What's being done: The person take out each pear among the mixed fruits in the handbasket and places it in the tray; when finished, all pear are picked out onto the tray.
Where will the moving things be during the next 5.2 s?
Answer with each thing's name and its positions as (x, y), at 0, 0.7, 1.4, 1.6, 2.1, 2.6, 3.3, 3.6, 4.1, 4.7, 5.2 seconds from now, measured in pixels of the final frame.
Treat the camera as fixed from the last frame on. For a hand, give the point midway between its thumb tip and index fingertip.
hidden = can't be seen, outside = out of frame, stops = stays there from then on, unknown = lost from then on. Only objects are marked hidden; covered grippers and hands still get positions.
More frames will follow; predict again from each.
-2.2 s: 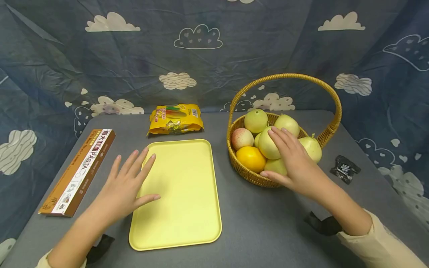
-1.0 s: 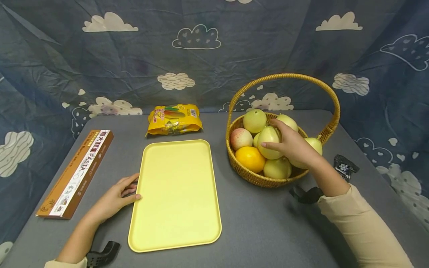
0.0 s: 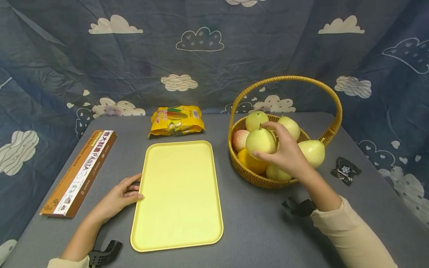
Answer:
pale green pear: (261, 144) (187, 152) (172, 154) (170, 152) stops
right hand: (263, 139) (192, 148) (176, 151) (174, 149) (174, 145) (217, 149) (309, 135) (317, 138) (319, 142) (317, 145) (313, 148)

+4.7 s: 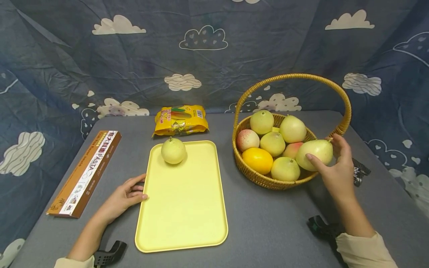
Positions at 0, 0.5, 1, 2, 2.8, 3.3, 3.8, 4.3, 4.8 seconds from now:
pale green pear: (314, 155) (314, 155) (312, 155) (219, 144) (197, 151) stops
right hand: (324, 145) (320, 149) (314, 149) (224, 141) (200, 146) (199, 146) (214, 140) (253, 129) (262, 110)

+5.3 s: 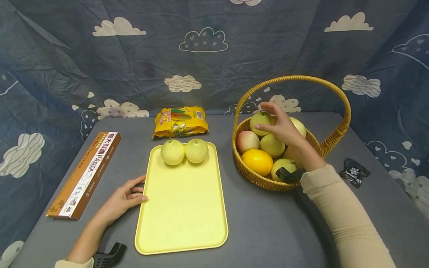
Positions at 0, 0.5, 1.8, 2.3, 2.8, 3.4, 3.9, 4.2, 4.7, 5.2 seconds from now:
pale green pear: (261, 124) (261, 123) (261, 121) (266, 126) (220, 151) (178, 171) (177, 174) stops
right hand: (264, 115) (264, 116) (264, 117) (268, 121) (222, 147) (181, 167) (181, 170) (180, 170) (184, 168) (235, 152)

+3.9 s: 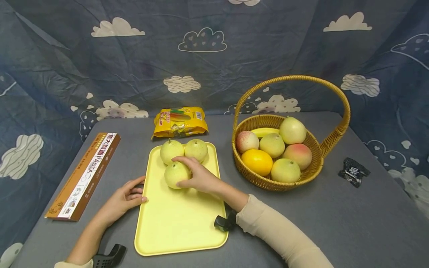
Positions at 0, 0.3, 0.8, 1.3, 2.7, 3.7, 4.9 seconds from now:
pale green pear: (293, 130) (293, 130) (293, 130) (293, 130) (292, 130) (293, 129) (233, 160)
right hand: (181, 171) (180, 171) (183, 168) (234, 152) (297, 124) (297, 124) (238, 158)

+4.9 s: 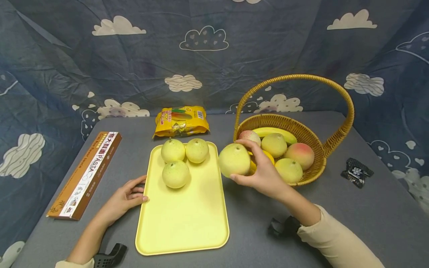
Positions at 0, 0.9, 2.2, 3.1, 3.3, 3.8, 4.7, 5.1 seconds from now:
pale green pear: (235, 160) (206, 175) (202, 172) stops
pale green pear: (288, 170) (288, 170) (288, 170) (288, 170) (288, 170) (286, 171) (290, 166) (266, 169)
right hand: (240, 158) (210, 171) (239, 163) (294, 163) (292, 163) (288, 167) (291, 161) (269, 167)

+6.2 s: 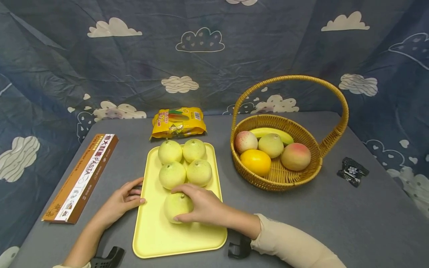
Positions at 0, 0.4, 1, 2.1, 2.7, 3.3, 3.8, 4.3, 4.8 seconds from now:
right hand: (179, 205) (173, 209) (174, 204) (258, 145) (279, 136) (278, 138) (276, 139) (275, 141) (279, 136)

